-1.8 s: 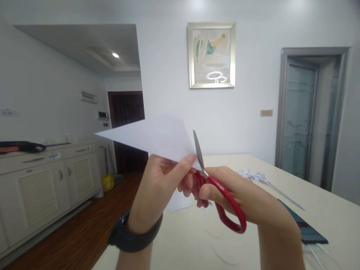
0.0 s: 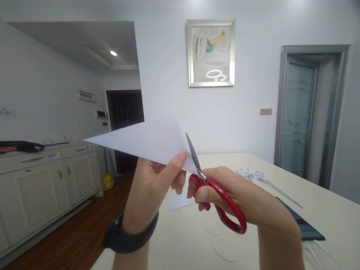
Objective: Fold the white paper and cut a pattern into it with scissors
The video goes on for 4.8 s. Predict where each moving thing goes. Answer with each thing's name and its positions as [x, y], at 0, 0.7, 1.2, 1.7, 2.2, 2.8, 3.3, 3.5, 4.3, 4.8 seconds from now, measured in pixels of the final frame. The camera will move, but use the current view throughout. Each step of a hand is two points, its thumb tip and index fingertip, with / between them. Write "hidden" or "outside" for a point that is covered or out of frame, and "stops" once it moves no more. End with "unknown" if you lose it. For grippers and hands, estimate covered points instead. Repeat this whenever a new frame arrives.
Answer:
white folded paper: [155, 143] [159, 141] [161, 144] [162, 144] [160, 147] [162, 148] [163, 152] [163, 151] [165, 152] [167, 152]
left hand: [184, 155]/[181, 181] [189, 157]/[183, 183] [190, 157]/[184, 183] [190, 158]/[185, 186] [188, 161]/[180, 191] [190, 164]/[181, 196] [186, 159]/[188, 182] [186, 158]/[183, 187] [190, 160]/[189, 190] [190, 161]/[192, 186]
right hand: [191, 196]/[201, 210] [188, 190]/[196, 205] [186, 188]/[194, 204] [185, 189]/[201, 205] [185, 190]/[193, 206] [187, 188]/[191, 208] [185, 187]/[192, 203] [186, 187]/[193, 206] [190, 182]/[188, 204] [187, 183]/[188, 203]

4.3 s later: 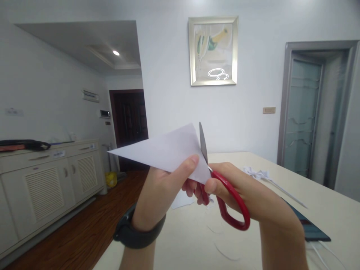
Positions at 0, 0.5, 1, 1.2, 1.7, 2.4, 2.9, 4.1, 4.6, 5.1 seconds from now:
left hand: [197, 158]/[198, 188] [198, 159]/[200, 184] [200, 160]/[199, 188] [200, 161]/[198, 192] [202, 161]/[202, 190] [194, 152]/[197, 178] [197, 151]/[202, 175] [199, 150]/[199, 182] [198, 151]/[195, 167] [195, 149]/[192, 164]
right hand: [200, 180]/[196, 201] [197, 181]/[196, 201] [196, 180]/[201, 204] [196, 182]/[201, 204] [197, 186]/[204, 205] [195, 187]/[203, 202] [195, 182]/[200, 199] [199, 179]/[207, 203] [197, 180]/[205, 207] [193, 179]/[203, 204]

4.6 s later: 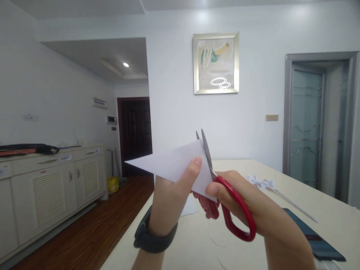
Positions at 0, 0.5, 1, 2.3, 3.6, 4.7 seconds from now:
white folded paper: [181, 162] [177, 162] [184, 163] [205, 154] [217, 149] [216, 151]
red-handled scissors: [217, 181] [214, 180] [217, 154] [235, 146] [246, 144] [246, 145]
left hand: [200, 159]/[198, 175] [198, 158]/[195, 172] [202, 161]/[204, 169] [208, 163]/[209, 164] [195, 167]/[193, 162] [204, 166]/[205, 150]
right hand: [199, 187]/[207, 214] [196, 186]/[205, 211] [208, 156]/[211, 171] [214, 157]/[220, 161] [226, 152]/[231, 157] [229, 151]/[231, 158]

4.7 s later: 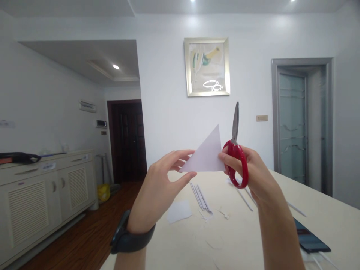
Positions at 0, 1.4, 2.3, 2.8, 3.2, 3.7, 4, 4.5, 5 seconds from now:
white folded paper: [207, 154] [196, 147] [196, 156] [201, 161] [201, 163] [195, 160] [192, 153] [182, 157] [182, 156]
red-handled scissors: [235, 148] [236, 144] [233, 145] [247, 140] [241, 144] [236, 144] [240, 140] [231, 143] [222, 147]
left hand: [196, 170]/[196, 154] [178, 156]/[183, 167] [193, 169]/[194, 164] [187, 164]/[190, 169] [188, 165]/[193, 168] [180, 167]/[188, 164] [189, 161]/[187, 169] [187, 163]/[188, 159] [193, 161]/[195, 154]
right hand: [220, 155]/[222, 161] [215, 152]/[220, 152] [216, 151]/[217, 154] [233, 136]/[226, 144] [232, 141]/[229, 148] [226, 144]/[225, 150] [229, 141]/[226, 146] [213, 151]/[212, 158] [204, 155]/[206, 163]

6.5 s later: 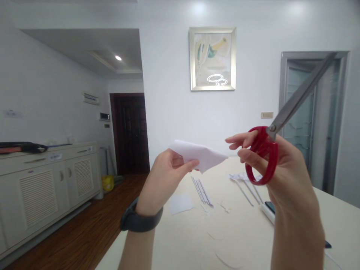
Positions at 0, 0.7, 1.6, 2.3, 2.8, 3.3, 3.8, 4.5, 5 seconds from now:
white folded paper: [200, 156] [211, 157] [217, 151] [219, 149] [220, 150] [220, 153] [221, 153] [213, 150] [213, 151]
red-handled scissors: [270, 135] [225, 141] [235, 136] [241, 132] [242, 133] [244, 134] [244, 135] [249, 133] [248, 132]
left hand: [199, 159]/[199, 155] [206, 162]/[204, 147] [203, 163]/[203, 148] [203, 160]/[205, 147] [202, 160]/[207, 150] [203, 164]/[207, 148] [203, 162]/[205, 150] [198, 158]/[199, 149] [198, 159]/[199, 155]
right hand: [235, 146]/[246, 151] [211, 160]/[214, 151] [217, 154]/[221, 143] [220, 154]/[226, 141] [221, 150]/[227, 142] [221, 153]/[226, 143] [221, 157]/[228, 145] [225, 151]/[229, 145] [223, 150]/[230, 143]

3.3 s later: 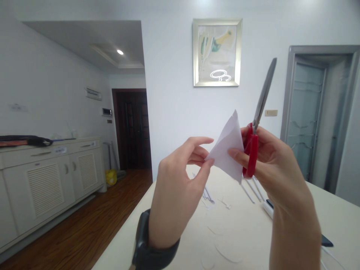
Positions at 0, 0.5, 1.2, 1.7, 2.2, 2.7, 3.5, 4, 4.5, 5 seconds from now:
white folded paper: [228, 149] [229, 150] [221, 146] [220, 147] [218, 150] [212, 150] [206, 145] [205, 142] [201, 138] [202, 141]
red-handled scissors: [254, 130] [255, 131] [260, 130] [259, 128] [257, 126] [243, 138] [236, 141] stops
left hand: [209, 160]/[214, 145] [210, 159]/[212, 146] [205, 154]/[205, 145] [204, 155]/[205, 151] [203, 157]/[203, 154] [197, 155]/[197, 152] [191, 152]/[190, 147] [190, 149]/[187, 144] [188, 148]/[184, 138] [189, 147]/[185, 138]
right hand: [229, 149]/[235, 140] [229, 154]/[237, 142] [233, 148]/[238, 142] [231, 147]/[239, 139] [228, 147]/[238, 138] [223, 156]/[227, 149] [222, 153]/[225, 155] [221, 155]/[224, 154] [223, 156]/[226, 155] [224, 153]/[228, 157]

